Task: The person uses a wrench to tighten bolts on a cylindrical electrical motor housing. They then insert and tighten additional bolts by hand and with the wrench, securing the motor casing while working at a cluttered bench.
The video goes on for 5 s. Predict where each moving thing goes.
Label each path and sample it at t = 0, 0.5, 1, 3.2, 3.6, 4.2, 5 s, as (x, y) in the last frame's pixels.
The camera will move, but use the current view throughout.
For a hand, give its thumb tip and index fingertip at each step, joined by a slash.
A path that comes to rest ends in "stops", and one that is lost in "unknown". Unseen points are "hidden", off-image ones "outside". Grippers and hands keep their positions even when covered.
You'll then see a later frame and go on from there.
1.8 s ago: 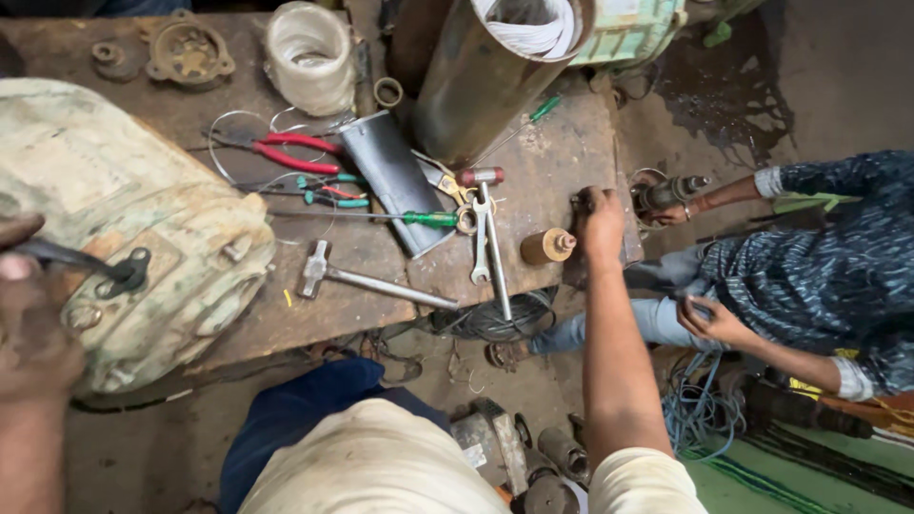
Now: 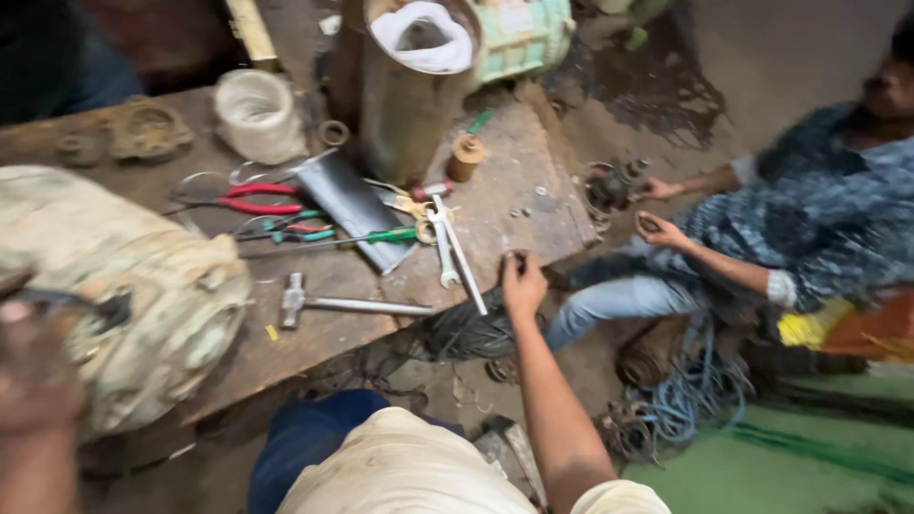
right hand: (512, 252)/(516, 251) (518, 231)/(511, 239) (522, 217)/(510, 231) (552, 201)/(554, 191) (532, 181)/(539, 163) (526, 190)/(535, 173) (504, 228)/(518, 214)

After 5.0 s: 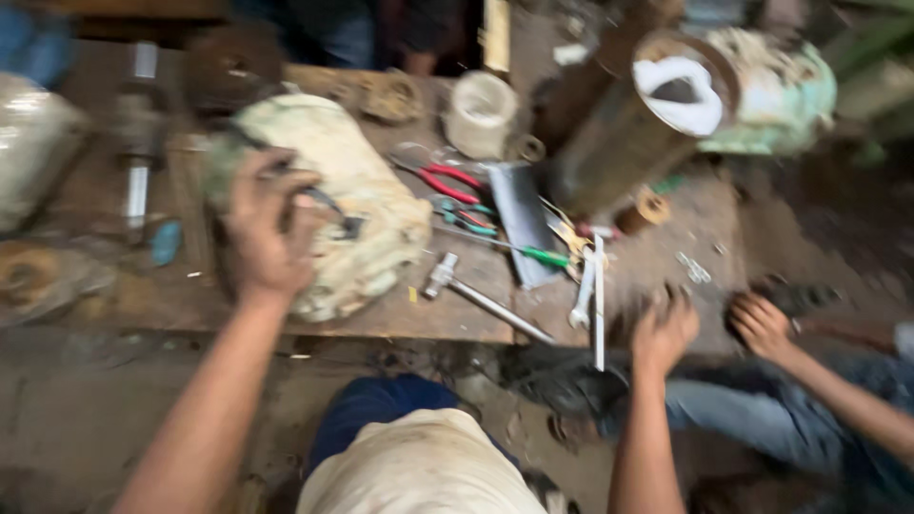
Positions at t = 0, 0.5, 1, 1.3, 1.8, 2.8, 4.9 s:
left hand: (307, 196)/(311, 182) (298, 194)/(310, 175) (308, 194)/(312, 174) (310, 197)/(307, 174) (281, 199)/(280, 170) (267, 198)/(264, 168) (326, 189)/(317, 163)
right hand: (653, 298)/(674, 290) (546, 308)/(553, 288) (465, 320)/(481, 324) (467, 312)/(483, 321) (461, 308)/(475, 317) (461, 301)/(475, 310) unknown

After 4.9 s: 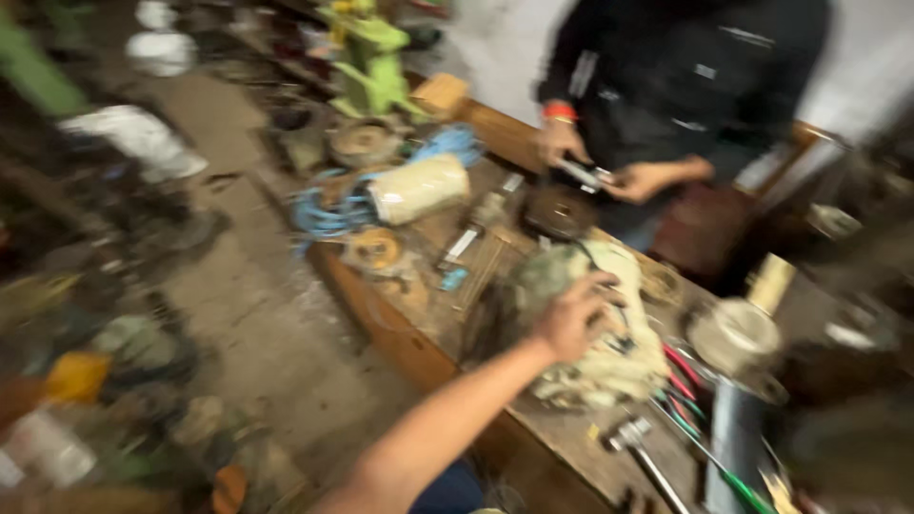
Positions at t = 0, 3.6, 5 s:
left hand: (611, 325)/(619, 306) (636, 344)/(628, 327) (635, 355)/(627, 328)

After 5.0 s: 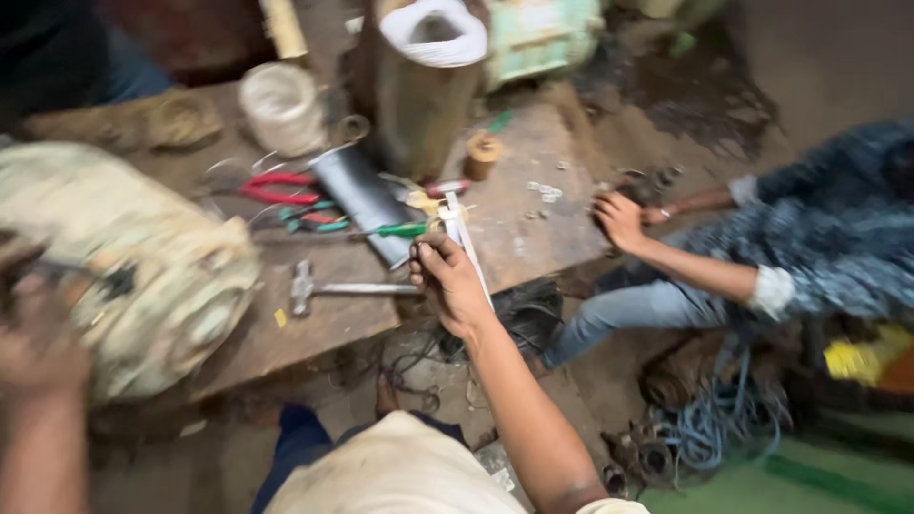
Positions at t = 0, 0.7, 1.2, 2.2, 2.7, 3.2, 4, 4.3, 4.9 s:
small steel hex nut: (417, 246) (207, 260) (203, 258) (217, 258) (211, 256) (209, 254) (224, 256) (213, 255) (214, 256)
left hand: (51, 289)/(39, 254) (10, 271)/(29, 242) (11, 271)/(28, 243) (201, 271)/(157, 239) (212, 273)/(180, 241) (206, 269)/(175, 240) stops
right hand: (426, 250)/(422, 242) (226, 266)/(227, 253) (218, 272)/(223, 257) (227, 253)/(234, 242) (220, 249)/(220, 238) (220, 251)/(215, 238) (228, 256)/(233, 248) (223, 250)/(223, 240) (220, 249)/(223, 237)

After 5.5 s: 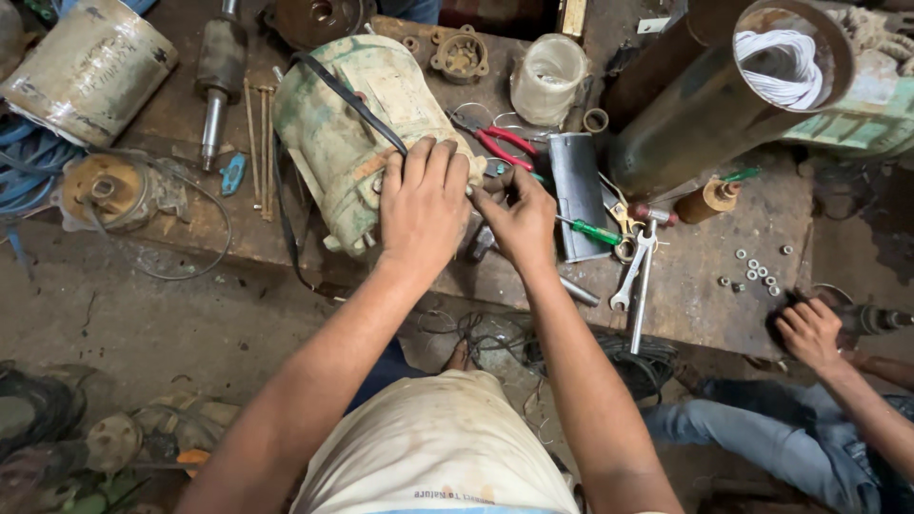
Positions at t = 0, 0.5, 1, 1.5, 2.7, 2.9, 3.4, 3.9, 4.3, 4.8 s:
small steel hex nut: hidden hidden hidden (344, 258) (338, 237) (340, 242) (351, 242) (355, 238) stops
left hand: (460, 194)/(459, 160) (435, 326)/(427, 305) (353, 312)/(349, 288) (333, 261)/(325, 250) (326, 257)/(323, 241) (328, 259)/(322, 242) (338, 250)/(330, 238) (344, 253)/(336, 240) (350, 251)/(341, 241) (348, 250)/(343, 246)
right hand: (481, 192)/(498, 193) (479, 262)/(415, 254) (381, 270)/(362, 240) (357, 257)/(363, 248) (354, 265)/(345, 236) (358, 265)/(348, 235) (368, 261)/(367, 244) (374, 252)/(372, 238) (376, 261)/(376, 240) (383, 250)/(376, 231)

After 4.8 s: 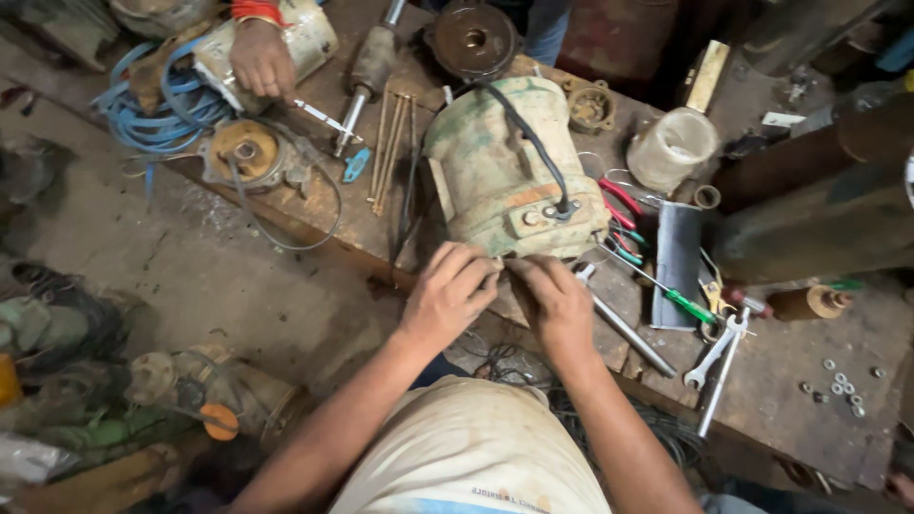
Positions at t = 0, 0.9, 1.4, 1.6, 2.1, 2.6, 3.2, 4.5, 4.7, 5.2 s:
left hand: (491, 277)/(492, 273) (490, 275)/(486, 265) (490, 272)/(482, 267) (489, 274)/(480, 269) (490, 273)/(475, 267) (488, 274)/(477, 269) (492, 267)/(477, 256) stops

